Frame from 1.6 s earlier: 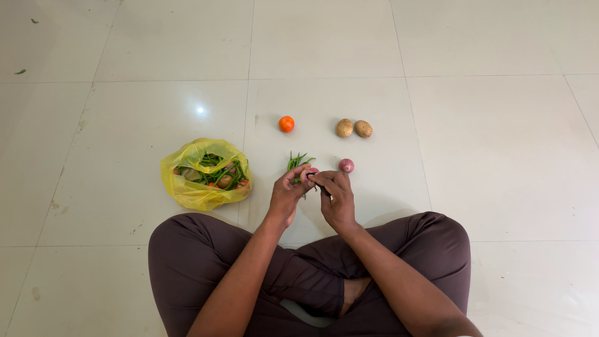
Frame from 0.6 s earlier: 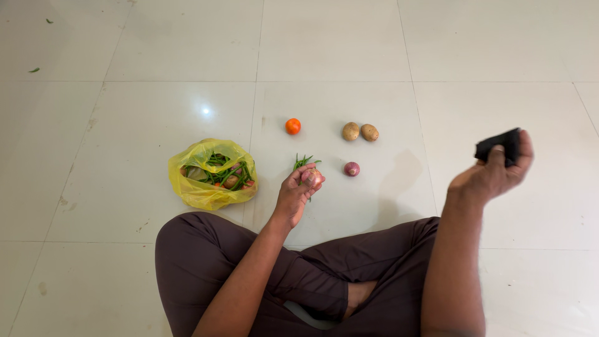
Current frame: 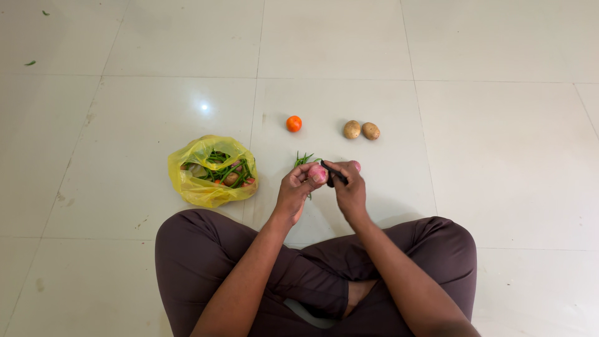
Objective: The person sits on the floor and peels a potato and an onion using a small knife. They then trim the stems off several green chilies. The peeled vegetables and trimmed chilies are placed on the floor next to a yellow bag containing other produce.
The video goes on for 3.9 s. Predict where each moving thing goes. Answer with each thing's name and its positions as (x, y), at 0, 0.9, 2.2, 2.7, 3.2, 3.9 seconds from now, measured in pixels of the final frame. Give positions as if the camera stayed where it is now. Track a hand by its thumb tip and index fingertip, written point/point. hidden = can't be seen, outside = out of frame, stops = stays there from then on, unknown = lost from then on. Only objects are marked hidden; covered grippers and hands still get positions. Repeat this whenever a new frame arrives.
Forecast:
right hand: (333, 175)/(326, 162) (331, 180)/(323, 169) (333, 182)/(323, 169) (335, 181)/(324, 171) (333, 183)/(321, 174) (337, 180)/(326, 170)

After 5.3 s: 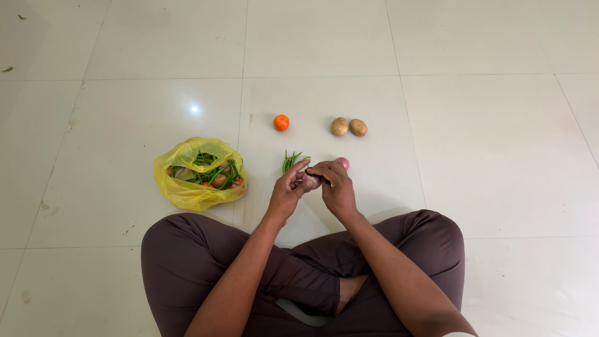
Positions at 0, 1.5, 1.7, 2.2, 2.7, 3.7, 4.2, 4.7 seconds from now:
large red onion: (312, 180) (308, 175) (310, 177) (309, 174) (305, 171) (303, 171) (298, 180) (293, 183)
left hand: (312, 182)/(309, 160) (310, 182)/(309, 164) (310, 183)/(310, 166) (307, 179)/(306, 164) (304, 177)/(304, 162) (302, 175)/(302, 165) (311, 178)/(308, 173) (312, 175)/(306, 175)
right hand: (321, 179)/(311, 170) (324, 180)/(313, 171) (324, 178)/(313, 169) (324, 178)/(314, 170) (321, 182)/(309, 174) (321, 181)/(309, 174) (329, 172)/(328, 165) (324, 170)/(319, 167)

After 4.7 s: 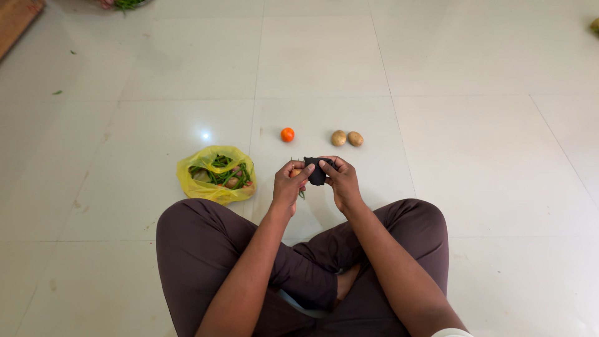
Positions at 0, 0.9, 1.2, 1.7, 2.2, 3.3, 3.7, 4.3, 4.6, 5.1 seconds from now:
large red onion: (297, 173) (304, 173) (308, 179) (315, 167) (312, 165) (309, 165) (307, 161) (313, 170) (306, 160) (317, 168)
small black cloth: (317, 170) (323, 172) (323, 169) (335, 165) (323, 168) (321, 167) (317, 168) (323, 166) (315, 170) (325, 165)
left hand: (313, 165)/(308, 168) (321, 170)/(318, 164) (317, 167)/(319, 165) (318, 171)/(318, 158) (315, 172)/(311, 159) (309, 167)/(310, 162) (302, 160)/(304, 155) (313, 171)/(315, 162) (300, 161)/(304, 155) (310, 168)/(316, 158)
right hand: (323, 162)/(319, 160) (323, 167)/(319, 165) (322, 168)/(320, 162) (332, 164)/(331, 156) (325, 170)/(317, 158) (323, 170)/(316, 159) (323, 174)/(312, 162) (327, 170)/(317, 157) (321, 178)/(309, 164) (329, 169)/(320, 156)

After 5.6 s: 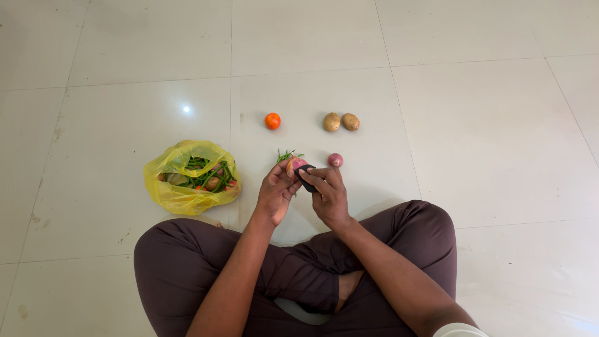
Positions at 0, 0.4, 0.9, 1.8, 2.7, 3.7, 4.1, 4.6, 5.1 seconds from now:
large red onion: (297, 167) (297, 166) (303, 171) (303, 174) (305, 176) (306, 177) (297, 167) (298, 166) (300, 170)
left hand: (290, 169)/(294, 158) (289, 167)/(295, 153) (302, 176)/(303, 160) (304, 181)/(305, 159) (303, 178)/(305, 162) (306, 181)/(307, 164) (290, 171)/(296, 161) (292, 168)/(298, 155) (301, 179)/(300, 164)
right hand: (314, 184)/(302, 172) (320, 177)/(310, 167) (320, 177)/(310, 164) (322, 179)/(310, 167) (322, 176)/(310, 162) (322, 177)/(309, 164) (313, 183)/(304, 172) (319, 176)/(312, 166) (321, 180)/(308, 167)

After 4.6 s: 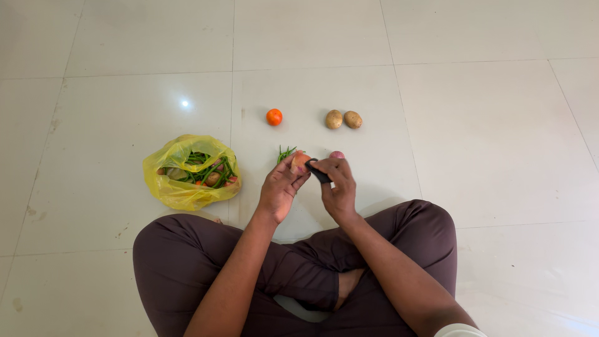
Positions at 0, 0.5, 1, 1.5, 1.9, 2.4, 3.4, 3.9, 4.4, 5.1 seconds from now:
large red onion: (300, 163) (302, 168) (300, 164) (305, 168) (297, 161) (311, 178) (301, 165) stops
small black cloth: (318, 171) (316, 171) (318, 173) (317, 172) (312, 179) (320, 173) (313, 174) (313, 174) (316, 173) (308, 179)
left hand: (295, 165)/(301, 151) (304, 176)/(302, 161) (298, 170)/(297, 154) (304, 174)/(304, 161) (285, 164)/(296, 155) (310, 181)/(312, 165) (299, 168)/(303, 155) (295, 167)/(299, 158) (288, 161)/(300, 149) (290, 166)/(297, 156)
right hand: (322, 174)/(315, 163) (323, 178)/(311, 165) (323, 178)/(314, 166) (326, 177)/(314, 165) (316, 182)/(306, 173) (327, 175)/(313, 164) (320, 177)/(310, 166) (319, 179)/(309, 167) (323, 179)/(312, 166) (318, 186)/(303, 174)

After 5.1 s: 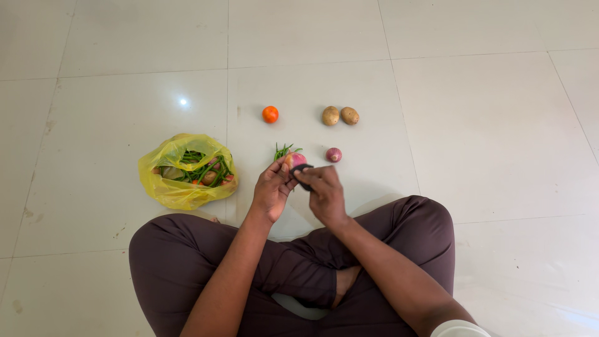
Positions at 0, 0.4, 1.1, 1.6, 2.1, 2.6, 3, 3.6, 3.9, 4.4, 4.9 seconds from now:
large red onion: (296, 163) (297, 165) (295, 166) (298, 167) (296, 163) (294, 165) (300, 169) (296, 164) (305, 176) (290, 161) (300, 171)
small black cloth: (304, 177) (310, 174) (306, 174) (312, 172) (307, 174) (309, 173) (315, 169) (309, 172) (313, 171) (306, 179) (313, 171)
left hand: (285, 164)/(293, 154) (293, 166)/(297, 152) (286, 164)/(293, 151) (297, 170)/(299, 154) (288, 164)/(296, 152) (291, 165)/(298, 153) (296, 169)/(302, 157) (293, 167)/(298, 153) (304, 178)/(307, 164) (275, 160)/(289, 159) (298, 174)/(303, 159)
right hand: (314, 184)/(298, 172) (318, 177)/(306, 165) (313, 181)/(301, 168) (316, 174)/(306, 164) (312, 179)/(303, 169) (314, 177)/(304, 167) (320, 172)/(310, 160) (316, 175)/(306, 163) (321, 175)/(306, 163) (314, 182)/(299, 170) (317, 173)/(307, 160)

